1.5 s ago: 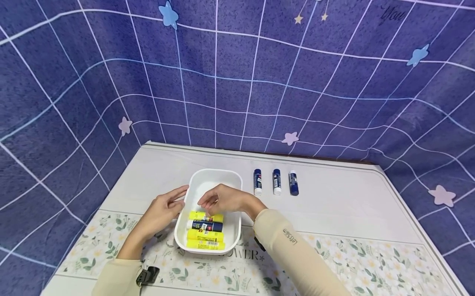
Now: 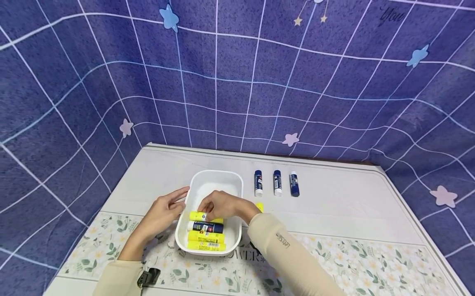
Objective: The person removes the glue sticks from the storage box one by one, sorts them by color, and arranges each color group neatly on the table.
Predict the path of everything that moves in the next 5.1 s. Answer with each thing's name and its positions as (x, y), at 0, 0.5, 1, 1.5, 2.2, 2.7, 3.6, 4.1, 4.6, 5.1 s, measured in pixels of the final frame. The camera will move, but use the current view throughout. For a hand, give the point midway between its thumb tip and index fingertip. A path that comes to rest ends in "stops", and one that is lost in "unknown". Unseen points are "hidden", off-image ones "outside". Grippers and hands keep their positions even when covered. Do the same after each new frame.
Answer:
yellow glue stick: (206, 217) (206, 211) (209, 205) (221, 192) (239, 192) (257, 199) (274, 210) (281, 215) (279, 217) (276, 219)
right hand: (198, 217) (198, 212) (201, 203) (213, 190) (232, 188) (251, 195) (270, 205) (278, 210) (277, 214) (276, 216)

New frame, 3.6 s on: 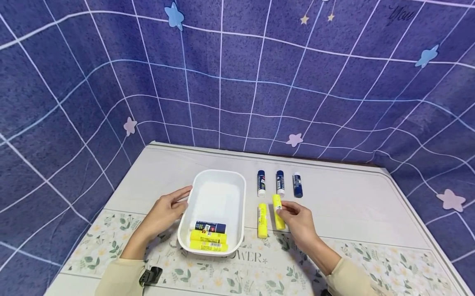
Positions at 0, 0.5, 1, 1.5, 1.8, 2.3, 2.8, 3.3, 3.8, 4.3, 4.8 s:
yellow glue stick: (278, 212) (286, 217) (284, 219) (282, 222) stops
right hand: (273, 206) (281, 211) (280, 215) (279, 217) (283, 210) (282, 186) (258, 186) (237, 188) (217, 198) (207, 206) (204, 216)

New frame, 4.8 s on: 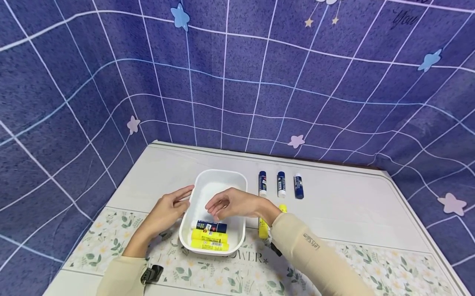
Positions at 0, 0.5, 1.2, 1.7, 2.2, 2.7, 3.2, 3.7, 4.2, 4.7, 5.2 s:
dark blue glue stick: (209, 226) (209, 226) (209, 226) (208, 225) (210, 213) (218, 195) (233, 178) (246, 169) (268, 166) (302, 170) (316, 176)
right hand: (206, 215) (201, 223) (199, 226) (198, 226) (200, 212) (210, 191) (224, 174) (239, 164) (263, 161) (297, 165) (310, 171)

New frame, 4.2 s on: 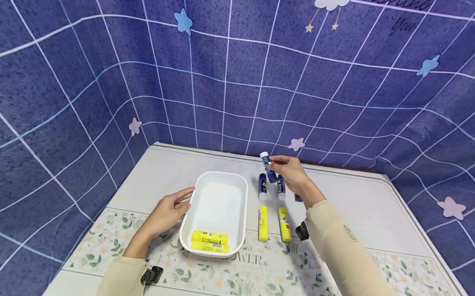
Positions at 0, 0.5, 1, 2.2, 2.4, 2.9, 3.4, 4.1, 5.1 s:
dark blue glue stick: (269, 168) (302, 172) (316, 178) (314, 193) stops
right hand: (264, 163) (297, 167) (310, 173) (309, 190) (309, 191) (308, 190) (311, 179) (274, 162) (229, 180)

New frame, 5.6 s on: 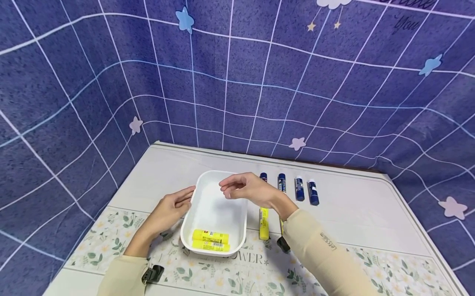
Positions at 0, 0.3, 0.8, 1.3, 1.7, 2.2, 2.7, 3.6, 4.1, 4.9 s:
yellow glue stick: (211, 236) (211, 236) (211, 236) (211, 236) (211, 236) (211, 237) (210, 236) (226, 208) (250, 189) (279, 183)
right hand: (219, 191) (212, 196) (208, 210) (204, 222) (201, 233) (200, 237) (200, 235) (216, 203) (241, 183) (274, 176)

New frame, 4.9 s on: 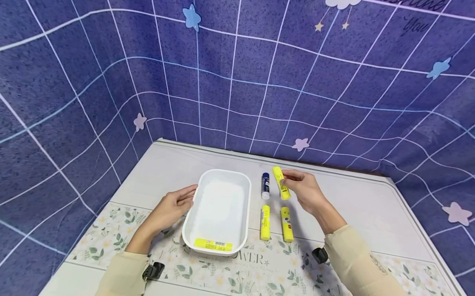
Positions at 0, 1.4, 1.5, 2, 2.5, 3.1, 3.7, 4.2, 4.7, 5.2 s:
yellow glue stick: (281, 183) (305, 212) (306, 215) (305, 221) (303, 223) stops
right hand: (277, 177) (300, 205) (301, 208) (299, 216) (297, 218) (299, 217) (304, 204) (287, 186) (275, 182) (259, 182)

